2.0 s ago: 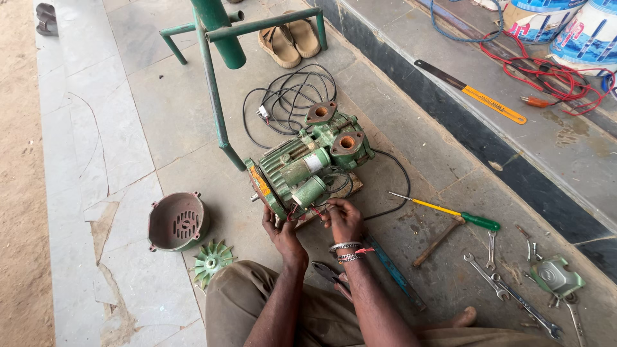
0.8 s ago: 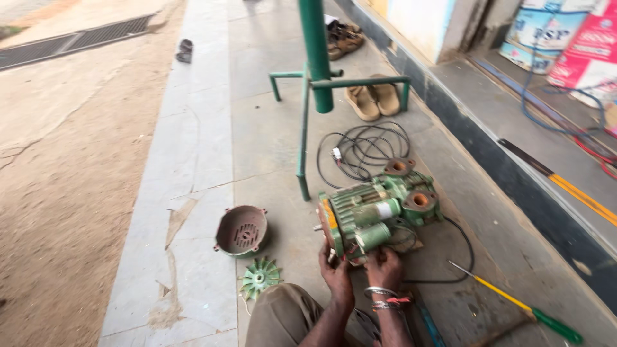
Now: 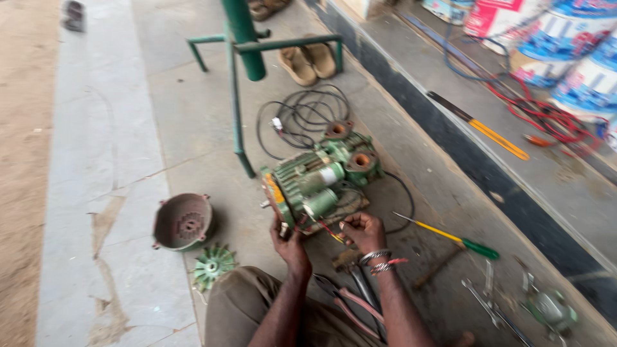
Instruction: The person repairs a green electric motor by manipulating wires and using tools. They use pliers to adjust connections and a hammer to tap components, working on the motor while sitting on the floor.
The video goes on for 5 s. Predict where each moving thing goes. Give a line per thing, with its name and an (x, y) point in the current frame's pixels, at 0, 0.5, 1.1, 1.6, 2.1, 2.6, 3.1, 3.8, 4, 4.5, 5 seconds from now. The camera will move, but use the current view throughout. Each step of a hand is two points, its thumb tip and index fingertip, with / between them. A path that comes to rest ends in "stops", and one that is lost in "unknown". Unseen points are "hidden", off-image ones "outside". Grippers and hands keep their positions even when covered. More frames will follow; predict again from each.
red and yellow motor wires: (323, 227) (322, 227) (313, 223) (315, 224) (308, 223) (298, 222) (302, 223) stops
right hand: (340, 222)/(343, 221) (381, 249)/(387, 245) (327, 212)/(329, 206) (336, 228)/(326, 220) (323, 222)/(320, 214) (307, 213)/(313, 210) (309, 215)/(314, 207) (311, 219)/(317, 211) (311, 218)/(316, 210) (314, 216)/(318, 210) (306, 215)/(313, 215)

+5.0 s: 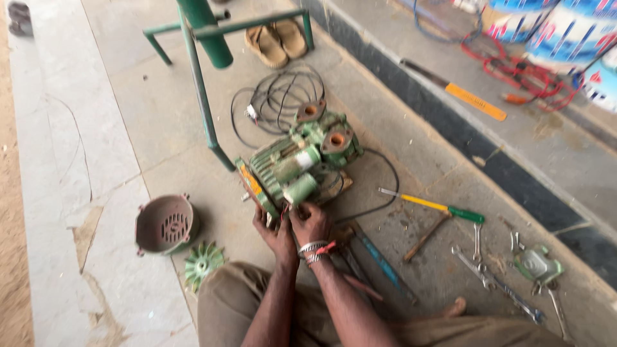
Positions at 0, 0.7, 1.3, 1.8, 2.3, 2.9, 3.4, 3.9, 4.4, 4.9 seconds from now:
red and yellow motor wires: (288, 208) (306, 211) (294, 211) (295, 210) (295, 209) (296, 209) (293, 209) (301, 209) (301, 210) (295, 212)
left hand: (286, 215)/(259, 204) (292, 218)/(260, 204) (300, 212)/(262, 208) (298, 210)/(264, 208) (298, 212)/(265, 209) (296, 209)/(265, 209) (289, 213)/(264, 207) (286, 212)/(258, 208) stops
right hand: (290, 203)/(297, 202) (323, 209)/(324, 207) (303, 199)/(304, 202) (301, 196)/(302, 197) (301, 201)/(302, 201) (302, 199)/(303, 201) (302, 200)/(302, 200) (315, 204)/(311, 205) (312, 205)/(308, 205) (301, 200)/(298, 199)

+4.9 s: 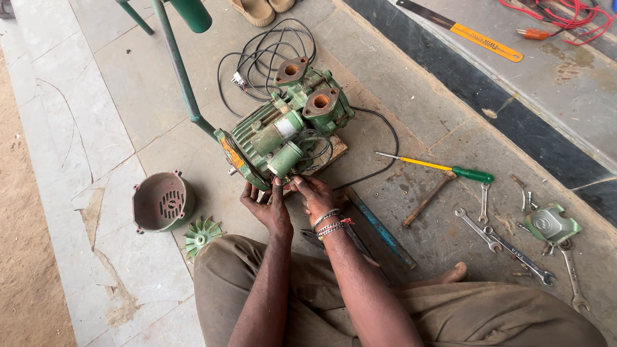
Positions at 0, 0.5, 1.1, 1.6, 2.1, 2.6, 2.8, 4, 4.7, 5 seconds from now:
red and yellow motor wires: (288, 182) (286, 182) (283, 181) (284, 180) (285, 179) (291, 178) (294, 177) (289, 178) (305, 182) (292, 181)
left hand: (278, 181)/(251, 180) (280, 181)/(253, 181) (285, 179)/(253, 181) (282, 180)/(254, 182) (284, 181)/(254, 181) (292, 180)/(259, 185) (295, 179)/(300, 187) (290, 182)/(261, 194) (287, 177)/(255, 179) (288, 177)/(254, 178)
right hand: (290, 170)/(289, 169) (288, 161)/(288, 163) (284, 161)/(285, 163) (283, 164)/(286, 166) (285, 165)/(287, 167) (293, 167)/(296, 171) (296, 168)/(298, 171) (291, 165)/(294, 169) (327, 171)/(323, 175) (307, 180)/(304, 173)

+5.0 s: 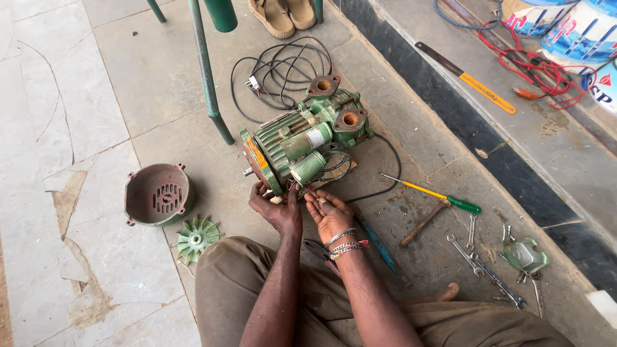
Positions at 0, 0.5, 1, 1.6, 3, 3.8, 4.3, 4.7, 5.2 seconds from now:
pink-handled pliers: (326, 257) (326, 257) (326, 257) (326, 257) (326, 257) (326, 257) (335, 262) (330, 261) (347, 213)
left hand: (295, 185)/(261, 182) (294, 185)/(257, 176) (294, 185)/(257, 177) (295, 186)/(259, 177) (292, 188)/(258, 179) (306, 187)/(255, 179) (294, 181)/(249, 176) (307, 179)/(247, 176) (304, 180)/(246, 174)
right hand: (318, 190)/(315, 183) (301, 181)/(303, 172) (301, 178)/(306, 173) (303, 180)/(311, 177) (301, 178)/(306, 181) (377, 204)/(384, 201) (333, 267)/(343, 254) (319, 264)/(325, 261) (350, 243)/(343, 237)

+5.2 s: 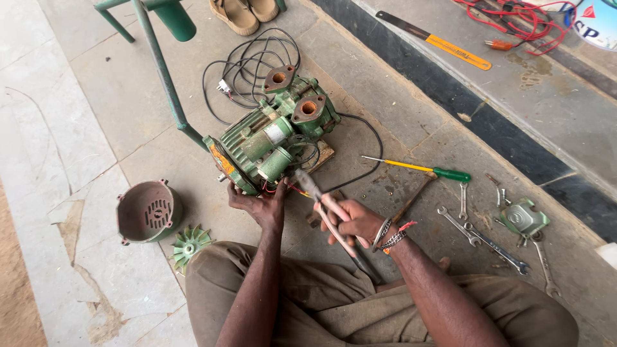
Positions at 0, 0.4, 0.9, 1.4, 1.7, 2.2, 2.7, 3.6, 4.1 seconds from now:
pink-handled pliers: (324, 203) (321, 205) (319, 204) (368, 195) (373, 187) stops
red and yellow motor wires: (290, 187) (284, 185) (275, 188) (290, 188) (292, 188) (281, 187) (285, 187) (281, 188) (293, 188)
left hand: (284, 176)/(225, 179) (267, 180)/(227, 178) (279, 178)/(227, 182) (275, 192)/(240, 193) (291, 200)/(272, 185) (299, 204)/(273, 183) (300, 206)/(278, 184) (303, 208)/(267, 184) (282, 196)/(267, 179)
right hand: (338, 232)/(331, 226) (325, 231)/(311, 217) (330, 230)/(319, 221) (378, 217)/(374, 205) (316, 192)/(315, 178) (289, 174)/(292, 172) (293, 175)/(293, 172) (290, 169)/(291, 166) (325, 196)/(329, 195)

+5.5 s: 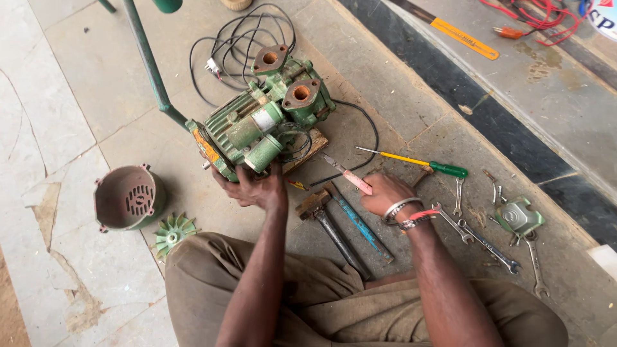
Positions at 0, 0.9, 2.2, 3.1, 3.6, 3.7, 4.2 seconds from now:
pink-handled pliers: (354, 179) (367, 191) (305, 199) (337, 181) (342, 178) (335, 186) (308, 199)
red and yellow motor wires: (290, 183) hidden (262, 176) (272, 168) (267, 171) stops
left hand: (271, 162)/(239, 161) (270, 155)/(236, 160) (256, 173)/(249, 169) (308, 176)/(270, 154) (307, 180)/(273, 158) (302, 183)/(279, 165) (256, 181)/(227, 174)
right hand: (368, 196)/(368, 194) (356, 206)/(367, 206) (309, 214)/(289, 208) (336, 197)/(322, 194) (336, 196)/(320, 192) (329, 201)/(316, 199) (318, 209)/(291, 206)

